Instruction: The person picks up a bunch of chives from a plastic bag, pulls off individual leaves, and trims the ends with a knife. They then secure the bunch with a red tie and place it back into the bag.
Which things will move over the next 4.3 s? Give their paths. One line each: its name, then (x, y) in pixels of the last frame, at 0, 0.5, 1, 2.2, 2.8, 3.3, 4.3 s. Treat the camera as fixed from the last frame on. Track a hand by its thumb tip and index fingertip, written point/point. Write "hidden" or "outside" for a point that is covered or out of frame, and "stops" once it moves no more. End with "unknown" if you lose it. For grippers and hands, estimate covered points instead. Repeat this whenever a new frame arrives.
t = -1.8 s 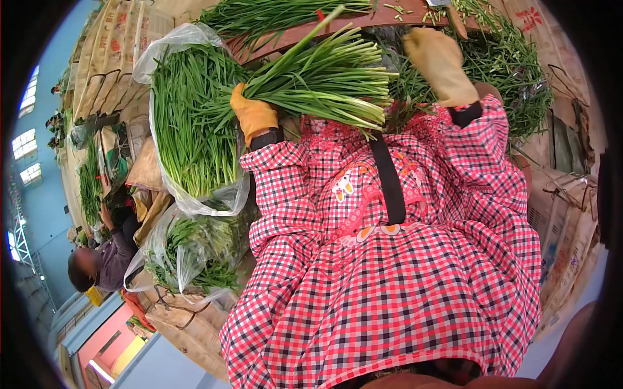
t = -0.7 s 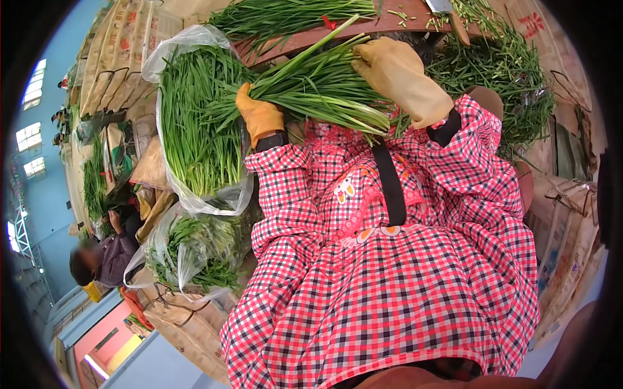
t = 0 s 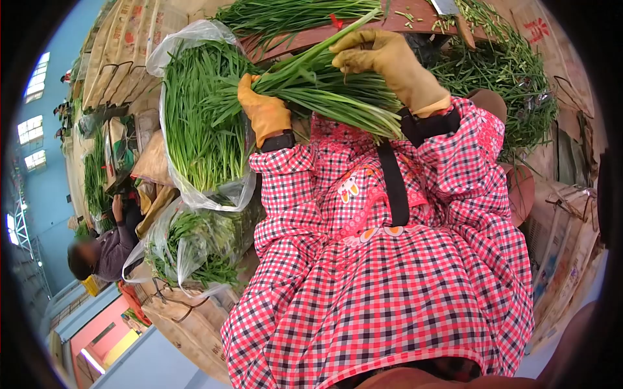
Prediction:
bunch of green chives: (307, 86) (313, 87) (312, 88) (272, 18) outside outside outside
left hand: (270, 87)/(249, 75) (273, 90)/(246, 79) (268, 92)/(240, 83) (205, 29)/(204, 24) outside/(197, 5) (187, 3)/(175, 6) outside
right hand: (342, 55)/(334, 50) (416, 81)/(416, 62) (410, 66)/(415, 58) (421, 47)/(418, 56) (354, 34)/(336, 35) (425, 87)/(429, 68) (367, 68)/(351, 36)

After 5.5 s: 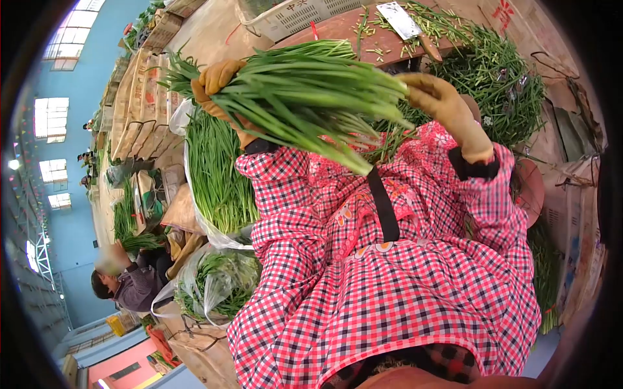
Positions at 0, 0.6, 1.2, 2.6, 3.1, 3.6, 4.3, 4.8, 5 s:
bunch of green chives: (287, 92) (263, 148) (251, 171) (257, 183) (262, 174) (255, 196) (258, 154) (263, 143) (262, 137)
left hand: (187, 85)/(204, 91) (178, 131)/(191, 131) (160, 174)/(165, 180) (173, 191)/(177, 194) (174, 172)/(183, 172) (191, 181)/(199, 177) (191, 129)/(197, 125) (195, 134)/(191, 123) (203, 128)/(197, 111)
right hand: (408, 90)/(398, 82) (341, 198)/(331, 160) (363, 153)/(360, 140) (349, 160)/(336, 157) (339, 112)/(333, 103) (314, 231)/(295, 189) (308, 213)/(300, 157) (322, 188)/(313, 160) (324, 187)/(313, 160)

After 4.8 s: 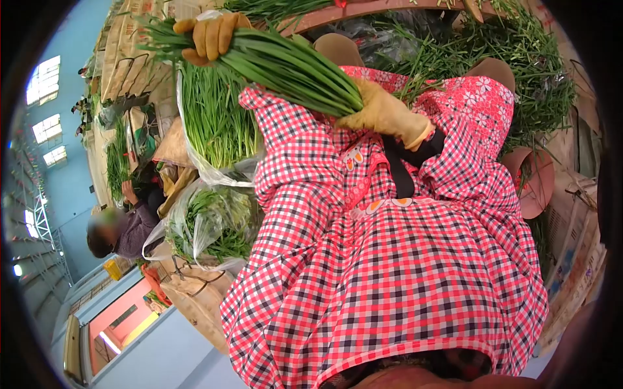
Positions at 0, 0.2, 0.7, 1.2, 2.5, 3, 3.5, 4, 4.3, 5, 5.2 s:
bunch of green chives: (268, 63) (267, 56) outside hidden outside outside outside hidden outside outside outside
left hand: (181, 55)/(175, 41) (191, 46)/(184, 25) (172, 18)/outside (529, 49)/(539, 26) outside outside outside unknown
right hand: (336, 124)/(327, 90) (340, 124)/(328, 90) (555, 65)/(534, 14) unknown

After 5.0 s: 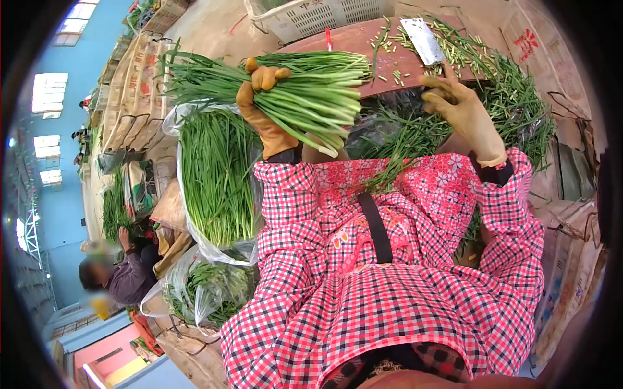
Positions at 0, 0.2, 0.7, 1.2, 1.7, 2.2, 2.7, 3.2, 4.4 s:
bunch of green chives: (273, 92) (269, 102) (252, 126) (255, 112) (244, 117) (272, 47) (293, 52) (292, 62) (297, 74)
bunch of green chives: (311, 64) (311, 64) (311, 64) (311, 64) (311, 64) (311, 64) (311, 64) (290, 83) (296, 78)
left hand: (242, 86)/(248, 65) (238, 102)/(244, 75) (217, 123)/(214, 101) (228, 102)/(231, 89) (264, 100)/(258, 86) (282, 32)/(286, 24) (249, 67)/(243, 50) (325, 103)/(319, 54) (329, 85)/(330, 63)
right hand: (426, 97)/(426, 92) (379, 97)/(366, 75) (417, 124)/(412, 112) (389, 105)/(387, 94) (334, 140)/(331, 81) (348, 63)/(340, 41) (363, 56)/(358, 47) (366, 58)/(357, 48) (372, 78)/(362, 42)

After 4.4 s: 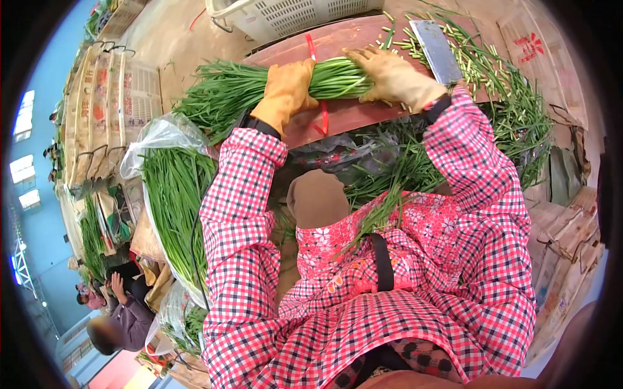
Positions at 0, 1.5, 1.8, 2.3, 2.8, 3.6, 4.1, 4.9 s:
bunch of green chives: (273, 88) (279, 85) (281, 87) (259, 90) (258, 92) (235, 107) (238, 107) (254, 109)
left hand: (312, 98)/(311, 70) (316, 96)/(317, 58) (323, 95)/(313, 65) (324, 94)/(327, 57) (325, 99)/(324, 61) (342, 99)/(345, 77) (343, 94)/(346, 76) (344, 91)/(349, 79)
right hand: (363, 87)/(352, 44) (386, 42)/(386, 36) (384, 60)/(389, 53) (358, 98)/(336, 48) (357, 97)/(339, 52) (222, 105)/(217, 91) (223, 102)/(220, 89) (188, 121)/(186, 110)

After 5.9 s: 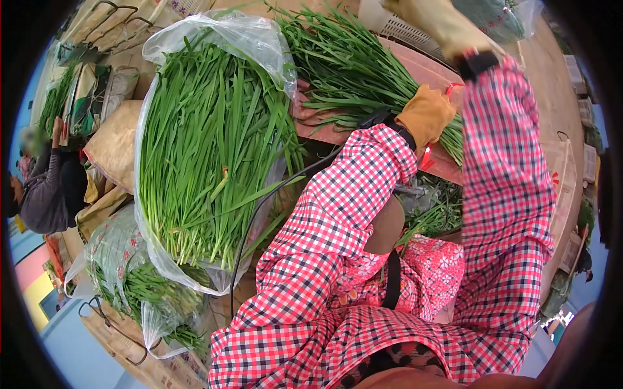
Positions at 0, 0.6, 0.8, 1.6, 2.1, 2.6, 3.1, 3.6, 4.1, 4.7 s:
bunch of green chives: (365, 78) (377, 95) (373, 90) (375, 87) (397, 99) stops
left hand: (434, 125)/(439, 118) (428, 130)/(436, 118) (418, 129)/(429, 108) (407, 167)/(427, 134) (239, 257)/(231, 247) (253, 248)/(228, 239) (238, 254)/(224, 254) (242, 237)/(244, 237) (234, 239)/(243, 245) (206, 248)/(216, 249)
right hand: (382, 1)/(398, 6) (461, 26)/(462, 19) (455, 146)/(472, 99) (448, 146)/(457, 107) (235, 196)/(222, 184) (221, 226)/(210, 223) (255, 227)/(241, 223) (260, 230)/(243, 229) (197, 235)/(184, 230) (215, 225)/(194, 220)

